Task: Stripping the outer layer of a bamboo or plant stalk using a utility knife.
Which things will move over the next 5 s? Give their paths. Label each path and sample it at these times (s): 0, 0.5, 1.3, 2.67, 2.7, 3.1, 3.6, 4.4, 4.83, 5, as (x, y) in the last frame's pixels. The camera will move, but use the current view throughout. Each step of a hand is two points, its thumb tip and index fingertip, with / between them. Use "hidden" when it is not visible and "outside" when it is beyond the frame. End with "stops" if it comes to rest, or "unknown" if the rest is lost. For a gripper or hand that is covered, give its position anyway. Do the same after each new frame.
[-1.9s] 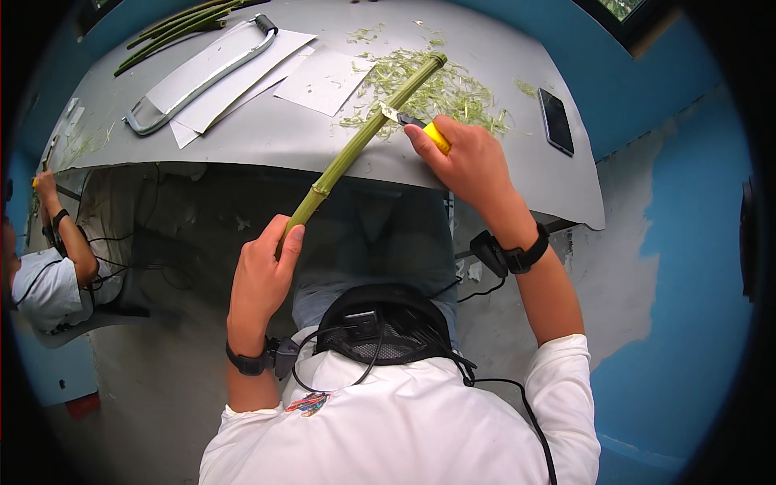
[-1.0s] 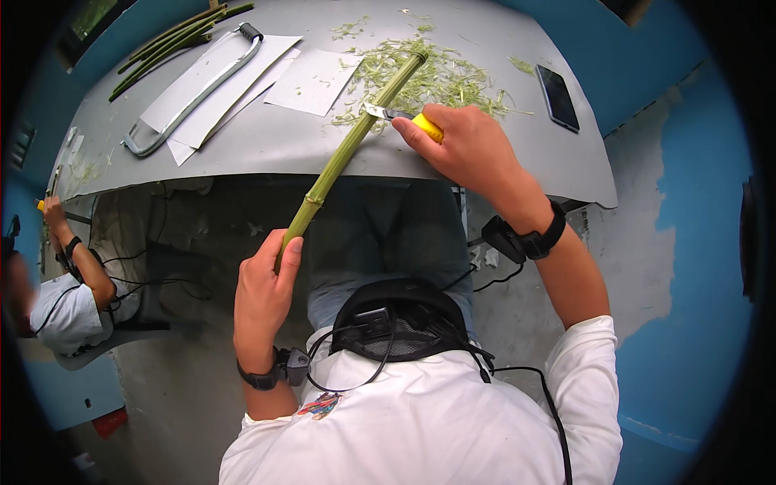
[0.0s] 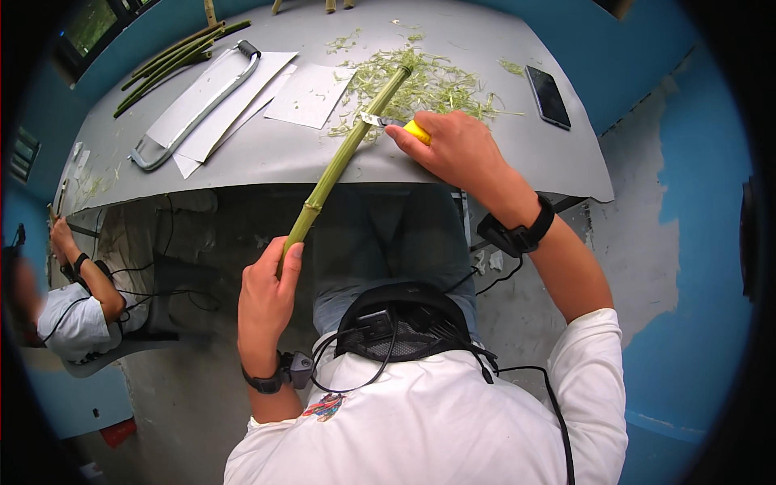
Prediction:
green bamboo stalk: (337, 166) (338, 168) (338, 167) (329, 170) (330, 170) (340, 174) (364, 166) (349, 167) stops
yellow utility knife: (409, 127) (426, 107) (444, 92) (449, 83) (451, 84) (442, 87) (451, 85) (405, 137) (409, 135) (410, 132)
left hand: (298, 247)/(294, 247) (298, 246)/(293, 247) (297, 248)/(296, 249) (285, 245)/(303, 263) (284, 246)/(303, 264) (284, 238)/(282, 255) (345, 193)/(329, 219) (334, 185)/(331, 221) (331, 185)/(327, 222) (330, 189)/(324, 225)
right hand: (391, 136)/(431, 145) (406, 111)/(442, 126) (425, 95)/(454, 116) (429, 89)/(454, 105) (433, 87)/(456, 103) (423, 95)/(444, 99) (439, 83)/(454, 87) (387, 150)/(432, 150) (389, 148)/(430, 150) (388, 144)/(431, 149)

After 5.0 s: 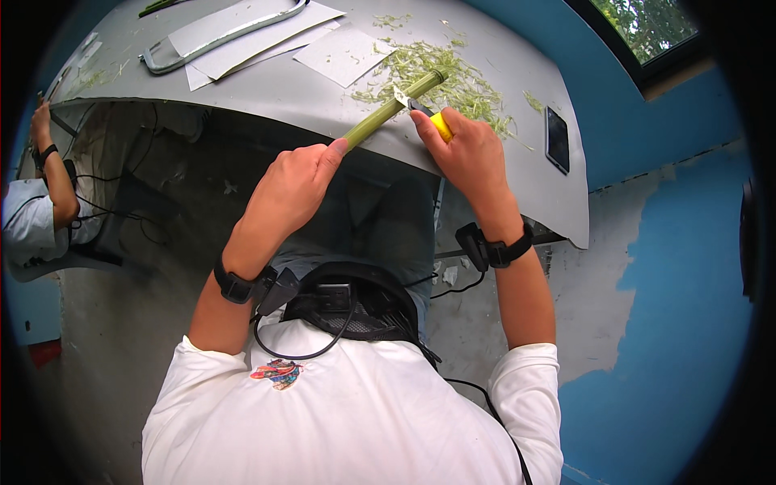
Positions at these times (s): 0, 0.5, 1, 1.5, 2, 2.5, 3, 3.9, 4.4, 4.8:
green bamboo stalk: (363, 131) (346, 140) (335, 144) (343, 136) (341, 138) (335, 141) (340, 140) stops
left hand: (343, 142)/(319, 178) (321, 155)/(296, 192) (310, 152)/(289, 197) (318, 149)/(292, 188) (316, 152)/(289, 189) (309, 150)/(289, 196) (318, 155)/(290, 189) (320, 155)/(294, 193) stops
right hand: (412, 121)/(447, 142) (418, 115)/(451, 137) (426, 109)/(456, 132) (415, 120)/(448, 142) (417, 114)/(450, 136) (424, 111)/(456, 136) (413, 117)/(447, 138) (411, 121)/(445, 142) (415, 116)/(448, 138) (409, 122)/(444, 142)

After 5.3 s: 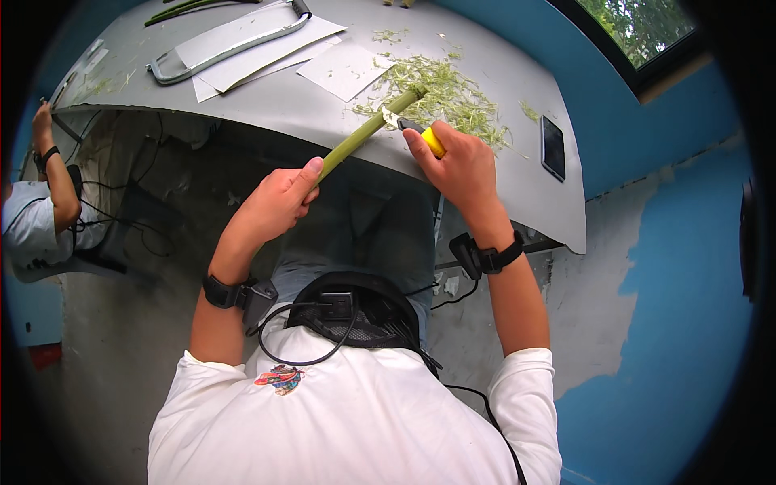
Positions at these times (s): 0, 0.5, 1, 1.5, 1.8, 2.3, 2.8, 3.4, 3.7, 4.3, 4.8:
green bamboo stalk: (341, 152) (343, 152) (352, 143) (355, 142) (341, 146) (347, 141) (346, 142) (338, 145) (341, 141) (335, 136) (347, 128)
yellow utility knife: (426, 133) (438, 124) (422, 139) (433, 124) (435, 121) (402, 134) (415, 123) (414, 128) (428, 114) (444, 113) (409, 140)
left hand: (320, 159)/(302, 203) (322, 163)/(301, 206) (335, 150)/(315, 190) (337, 152)/(316, 190) (329, 150)/(311, 195) (337, 135)/(322, 182) (335, 138)/(321, 185) (336, 153)/(323, 185) (331, 158)/(311, 189) (321, 152)/(304, 186) (340, 132)/(319, 174)
right hand: (404, 138)/(438, 152) (418, 122)/(448, 146) (402, 142)/(440, 157) (413, 122)/(444, 147) (416, 120)/(443, 135) (378, 139)/(421, 155) (389, 127)/(427, 146) (392, 129)/(428, 151) (401, 119)/(433, 143) (426, 111)/(448, 135) (388, 146)/(422, 156)

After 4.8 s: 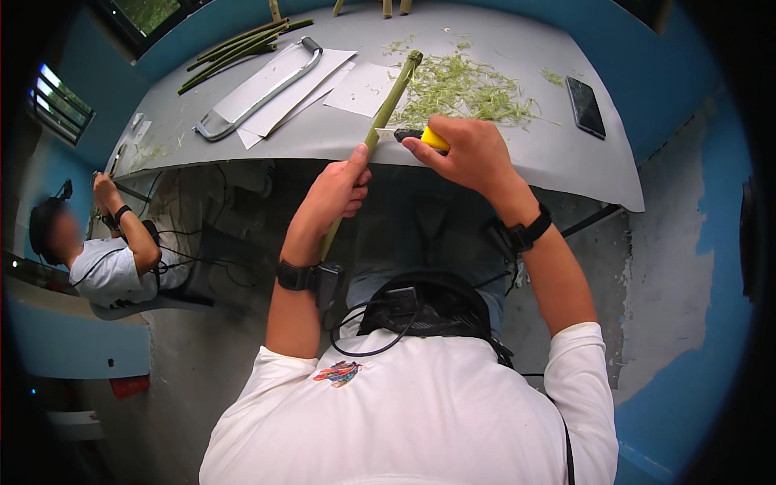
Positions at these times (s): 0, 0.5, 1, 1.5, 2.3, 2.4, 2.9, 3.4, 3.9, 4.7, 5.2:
green bamboo stalk: (371, 141) (378, 150) (377, 146) (380, 139) (376, 147) (378, 150) (371, 163) (368, 169) (363, 172) (362, 177) (349, 172)
yellow utility knife: (426, 136) (415, 140) (419, 130) (412, 143) (417, 120) (427, 109) (422, 123) (425, 113) (416, 128) (423, 114) (425, 115)
left hand: (365, 145)/(359, 186) (370, 146)/(376, 183) (370, 148)/(375, 185) (371, 149)/(377, 185) (366, 149)/(375, 186) (368, 153)/(374, 191) (360, 161)/(365, 199) (357, 171)/(362, 209) (348, 174)/(357, 213) (347, 179)/(355, 219) (337, 173)/(349, 210)
right hand: (407, 146)/(445, 148) (400, 151)/(437, 149) (401, 139)/(438, 142) (395, 153)/(434, 154) (398, 124)/(437, 134) (406, 118)/(441, 130) (404, 129)/(441, 139) (405, 117)/(444, 131) (398, 136)/(438, 144) (403, 118)/(440, 130) (406, 121)/(443, 131)

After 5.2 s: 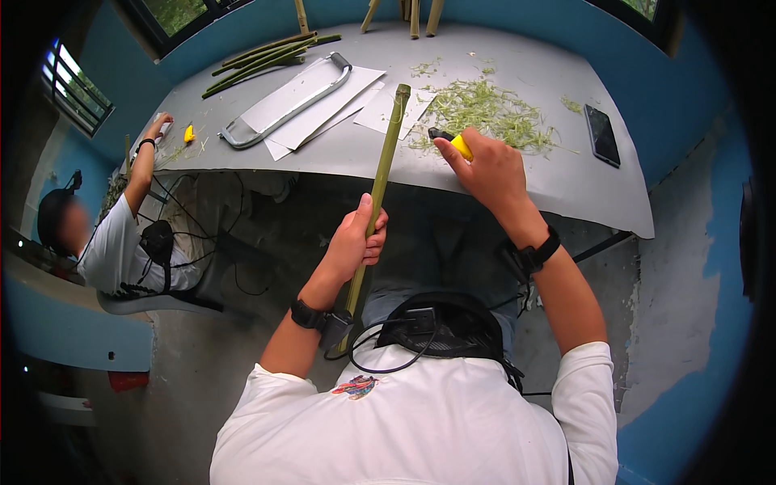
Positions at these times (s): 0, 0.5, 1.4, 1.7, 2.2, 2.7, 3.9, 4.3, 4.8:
green bamboo stalk: (378, 192) (394, 192) (391, 200) (389, 199) (384, 203) (385, 201) (379, 200) (367, 211) (368, 206)
yellow utility knife: (455, 141) (448, 147) (445, 152) (450, 143) (449, 150) (451, 143) (443, 159) (487, 116) (451, 156)
left hand: (366, 192)/(376, 229) (379, 197)/(377, 240) (376, 207)/(375, 249) (373, 210)/(369, 249) (366, 212)/(366, 255) (369, 206)/(365, 251) (367, 216)/(357, 238) (364, 220)/(348, 239) (374, 218)/(353, 227)
right hand: (437, 145)/(470, 157) (431, 156)/(467, 162) (427, 157)/(465, 165) (432, 147)/(467, 159) (433, 153)/(470, 163) (432, 149)/(468, 159) (424, 165)/(462, 176) (466, 116)/(501, 141) (432, 158)/(470, 174)

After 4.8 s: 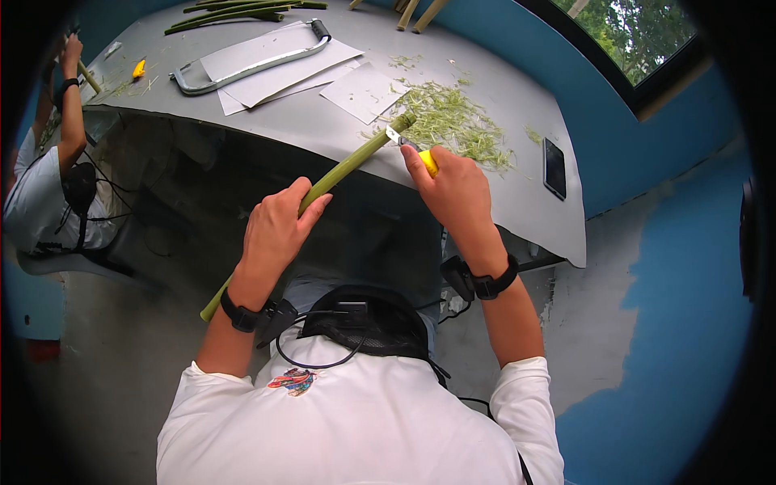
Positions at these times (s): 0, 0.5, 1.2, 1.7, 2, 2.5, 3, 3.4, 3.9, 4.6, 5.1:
green bamboo stalk: (323, 187) (319, 192) (321, 188) (324, 185) (324, 182) (320, 186) (329, 179) (340, 178) (334, 185) (336, 182) (327, 190)
yellow utility knife: (423, 155) (451, 136) (422, 146) (430, 145) (434, 144) (420, 152) (419, 148) (438, 135) (420, 150) stops
left hand: (327, 201)/(301, 206) (320, 205)/(296, 216) (324, 200)/(299, 212) (329, 195)/(303, 208) (323, 194)/(300, 212) (320, 196)/(297, 217) (321, 193)/(303, 224) (324, 195)/(309, 230) (323, 202)/(306, 235) stops
right hand: (405, 153)/(435, 177) (431, 137)/(455, 157) (405, 148)/(436, 166) (411, 144)/(440, 164) (419, 140)/(444, 162) (402, 155)/(435, 172) (402, 150)/(434, 165) (415, 137)/(443, 159) (401, 152)/(433, 170) stops

